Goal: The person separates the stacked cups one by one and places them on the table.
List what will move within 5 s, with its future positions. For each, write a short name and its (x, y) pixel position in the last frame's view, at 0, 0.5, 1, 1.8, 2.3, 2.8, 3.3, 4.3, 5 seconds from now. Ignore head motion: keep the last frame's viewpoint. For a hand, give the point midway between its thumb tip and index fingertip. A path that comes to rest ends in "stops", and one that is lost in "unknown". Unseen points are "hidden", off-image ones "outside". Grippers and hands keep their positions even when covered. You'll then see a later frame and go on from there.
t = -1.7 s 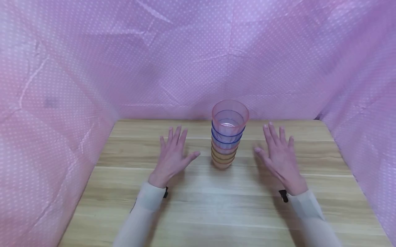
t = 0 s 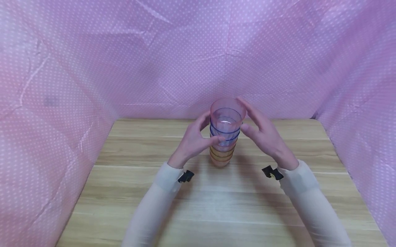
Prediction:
translucent pink cup: (227, 117) (227, 117) (228, 117) (228, 117) (227, 117) (227, 117) (228, 116) (232, 109) (245, 107)
right hand: (237, 110) (231, 114) (231, 117) (230, 119) (230, 119) (230, 118) (231, 116) (238, 110) (250, 108)

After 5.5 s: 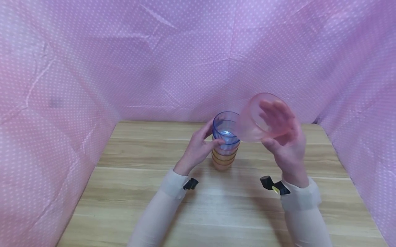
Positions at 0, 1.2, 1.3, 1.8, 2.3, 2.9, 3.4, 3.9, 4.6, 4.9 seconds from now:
translucent pink cup: hidden (280, 136) (278, 136) (272, 141) (266, 143) (263, 145) (261, 146) stops
right hand: (268, 122) (278, 135) (277, 136) (272, 139) (267, 142) (263, 143) stops

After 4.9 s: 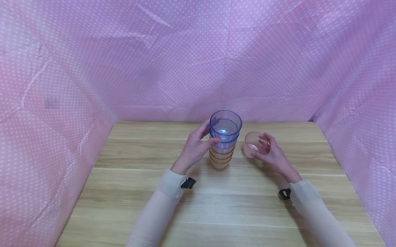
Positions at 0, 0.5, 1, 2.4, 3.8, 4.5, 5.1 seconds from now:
right hand: (259, 144) (264, 138) (260, 132) (233, 128) (226, 128) (226, 126) (229, 122)

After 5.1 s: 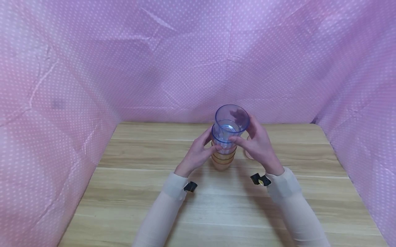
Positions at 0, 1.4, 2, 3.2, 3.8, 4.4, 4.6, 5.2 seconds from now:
translucent blue cup: (231, 123) (243, 117) (261, 124) (282, 127) (290, 131) (294, 134) (294, 136) (292, 140)
right hand: (231, 123) (245, 119) (263, 123) (285, 129) (293, 131) (297, 134) (297, 137) (297, 141)

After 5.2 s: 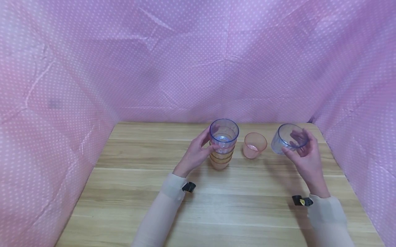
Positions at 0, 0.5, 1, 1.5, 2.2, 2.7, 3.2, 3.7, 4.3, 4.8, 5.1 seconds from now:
translucent blue cup: (289, 139) (286, 143) (282, 146) (279, 148) stops
right hand: (294, 140) (289, 143) (287, 144) (284, 147) (287, 143) (276, 134) (255, 134) (233, 132) (230, 133) (229, 133) (226, 133)

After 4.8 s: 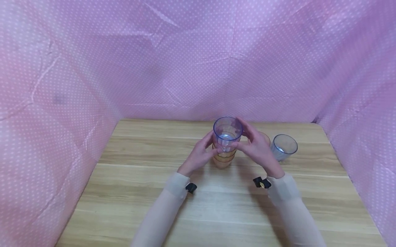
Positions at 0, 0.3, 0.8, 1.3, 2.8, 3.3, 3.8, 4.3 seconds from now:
translucent blue cup: (227, 133) (227, 133) (228, 133) (227, 134) (228, 134) (229, 133) (231, 130) (234, 127)

